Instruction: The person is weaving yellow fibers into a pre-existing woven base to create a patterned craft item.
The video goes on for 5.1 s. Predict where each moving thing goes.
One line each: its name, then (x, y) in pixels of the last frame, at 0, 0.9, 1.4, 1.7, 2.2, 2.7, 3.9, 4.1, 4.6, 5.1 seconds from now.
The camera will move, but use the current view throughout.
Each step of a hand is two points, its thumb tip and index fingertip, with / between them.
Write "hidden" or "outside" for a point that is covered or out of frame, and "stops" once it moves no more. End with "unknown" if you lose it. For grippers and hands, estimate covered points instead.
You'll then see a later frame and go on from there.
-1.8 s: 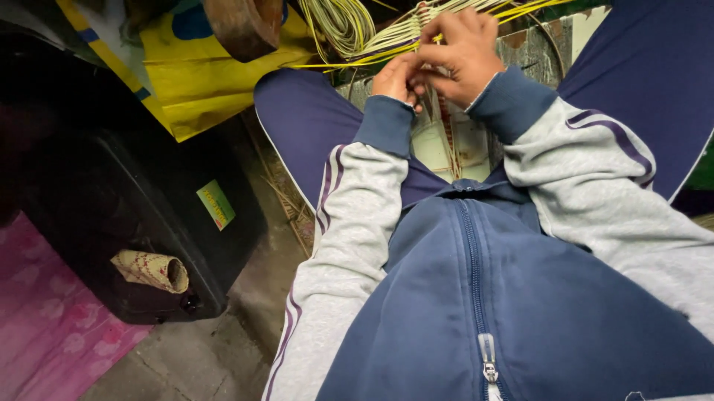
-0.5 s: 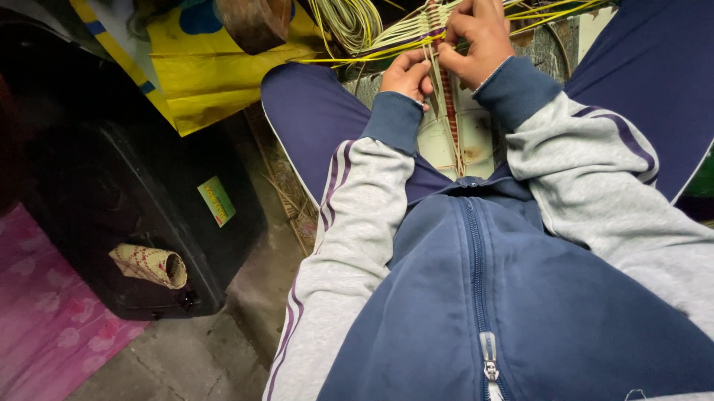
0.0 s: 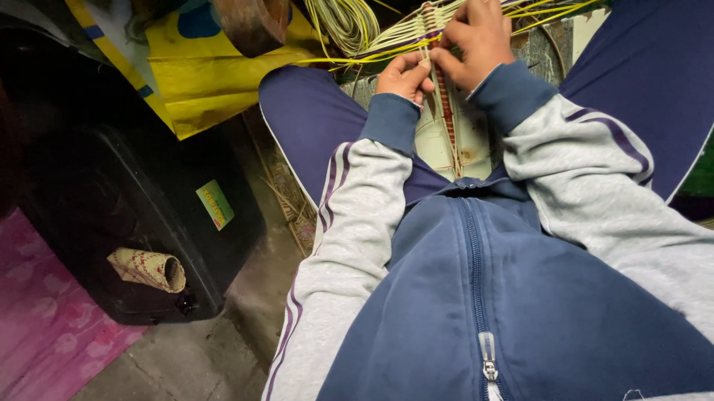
yellow fiber strand: (427, 45) (443, 45) (445, 53) (447, 56) (453, 52) (449, 51) (425, 64) (426, 62) (431, 59) (433, 57)
left hand: (423, 63)/(425, 55) (389, 49)/(403, 53) (390, 64)/(404, 63) (396, 78)/(402, 80) (391, 74)/(389, 81) (408, 69)/(411, 76) (376, 82)/(379, 82) (388, 72)/(398, 76) (402, 65)/(402, 73) (406, 64)/(406, 73)
right hand: (435, 53)/(447, 47) (468, 59)/(467, 48) (461, 47)/(462, 45) (450, 57)/(453, 59) stops

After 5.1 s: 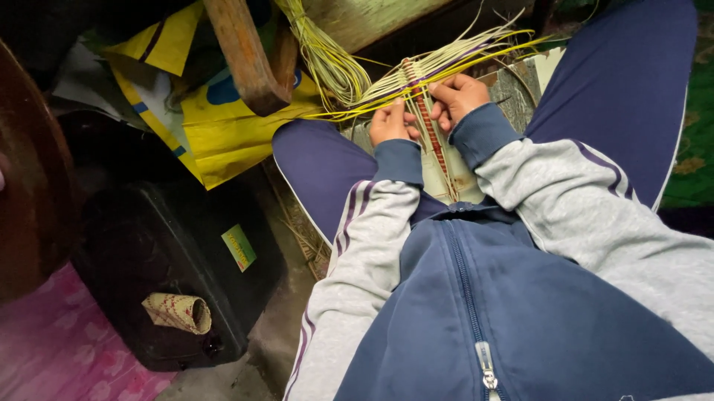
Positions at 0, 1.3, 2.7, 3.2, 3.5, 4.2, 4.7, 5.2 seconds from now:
left hand: (396, 101)/(397, 108) (388, 103)/(390, 108) (371, 111)/(373, 117) (373, 108)/(377, 113) (399, 104)/(407, 101) (404, 97)/(409, 104) (396, 96)/(402, 100) (380, 107)/(388, 106)
right hand: (433, 87)/(438, 90) (435, 88)/(437, 93) (434, 87)/(434, 91) (438, 85)/(437, 87) (425, 94)/(425, 98) (424, 90)/(425, 99) (379, 89)/(384, 82) (351, 67)/(359, 63)

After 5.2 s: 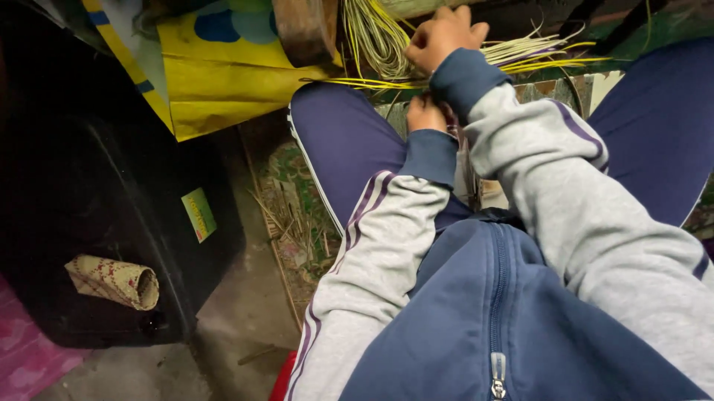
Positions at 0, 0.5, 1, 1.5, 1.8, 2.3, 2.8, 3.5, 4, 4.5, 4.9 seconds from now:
yellow fiber strand: (411, 47) (431, 82) (514, 76) (546, 68) (565, 46) (534, 65) (527, 76) (529, 72) (509, 85) (513, 73) (498, 77)
left hand: (428, 97)/(436, 96) (415, 77)/(431, 78) (410, 74)/(424, 74) (464, 70)/(469, 58) (446, 69)/(449, 59) (465, 85)/(468, 77) (455, 84)/(453, 88) (439, 72)/(436, 79) (480, 84)/(471, 89) (436, 79)/(434, 80) (398, 81)/(402, 75)
right hand: (411, 47)/(420, 45) (439, 116)/(442, 108) (696, 64)/(666, 76) (586, 84)/(656, 46) (598, 68)/(703, 18) (519, 88)/(550, 66) (540, 81)/(543, 79) (532, 82)/(535, 78) (502, 96)/(502, 100) (542, 81)/(540, 84) (570, 63)/(567, 67)

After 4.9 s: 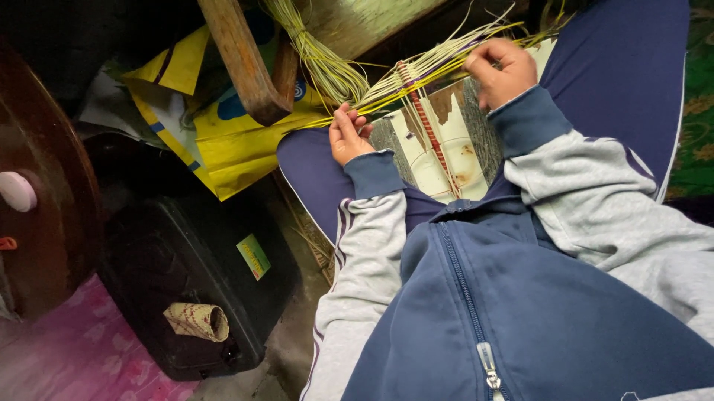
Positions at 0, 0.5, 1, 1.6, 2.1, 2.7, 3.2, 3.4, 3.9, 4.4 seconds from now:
yellow fiber strand: (418, 87) (415, 92) (418, 94) (417, 93) (411, 90) (414, 98) (410, 94) (404, 94) (410, 101) (410, 94)
left hand: (337, 113)/(343, 106) (398, 103)/(394, 95) (413, 107)/(408, 100) (411, 105)/(407, 107) (353, 110)/(350, 114) (412, 107)/(411, 106) (379, 106)/(377, 111) (344, 112)/(342, 113) (411, 106)/(410, 104) (383, 107)/(382, 108)
right hand: (473, 59)/(472, 63) (431, 99)/(422, 89) (432, 103)/(426, 98) (431, 98)/(432, 94) (461, 71)/(462, 69) (423, 107)/(421, 106) (442, 86)/(443, 85) (457, 73)/(457, 70) (423, 106)/(422, 102) (437, 92)/(438, 89)

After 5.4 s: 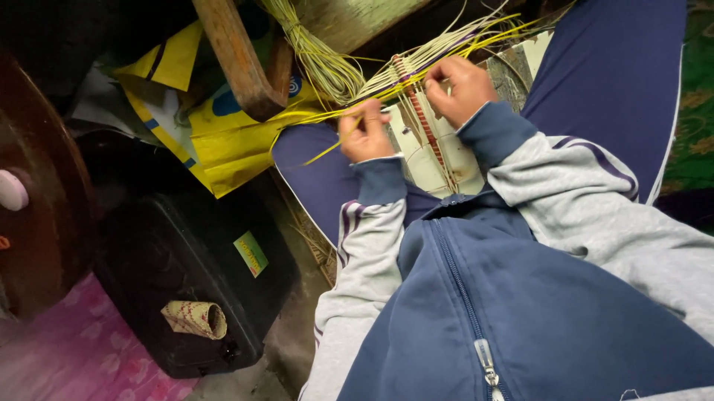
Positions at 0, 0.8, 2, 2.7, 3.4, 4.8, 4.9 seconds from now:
left hand: (372, 104)/(371, 107) (398, 99)/(398, 94) (390, 98)/(388, 93) (378, 98)/(378, 97) (406, 99)/(400, 96) (355, 102)/(355, 102) (361, 101)/(358, 101)
right hand: (434, 83)/(433, 81) (430, 97)/(418, 80) (425, 96)/(432, 92) (449, 75)/(447, 37) (414, 100)/(413, 96) (438, 78)/(432, 73) (444, 58)/(437, 83)

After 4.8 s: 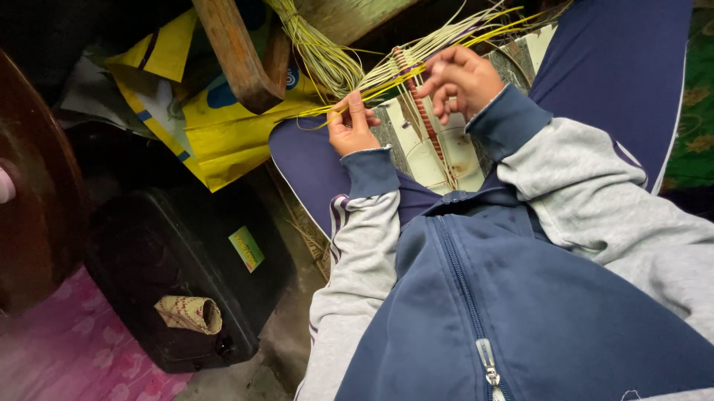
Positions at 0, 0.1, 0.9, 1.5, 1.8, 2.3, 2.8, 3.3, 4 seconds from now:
left hand: (355, 97)/(354, 97) (360, 96)/(357, 96) (397, 95)/(401, 96) (404, 96)/(405, 97) (412, 99)/(409, 95) (401, 100)/(401, 94) (373, 99)/(370, 94) (383, 97)/(383, 93) (350, 99)/(348, 96)
right hand: (438, 73)/(432, 68) (445, 53)/(437, 78) (419, 98)/(417, 77) (423, 92)/(423, 89) (422, 92)/(422, 89) (415, 96)/(416, 92) (449, 68)/(446, 64) (412, 95)/(402, 67) (458, 52)/(455, 51)

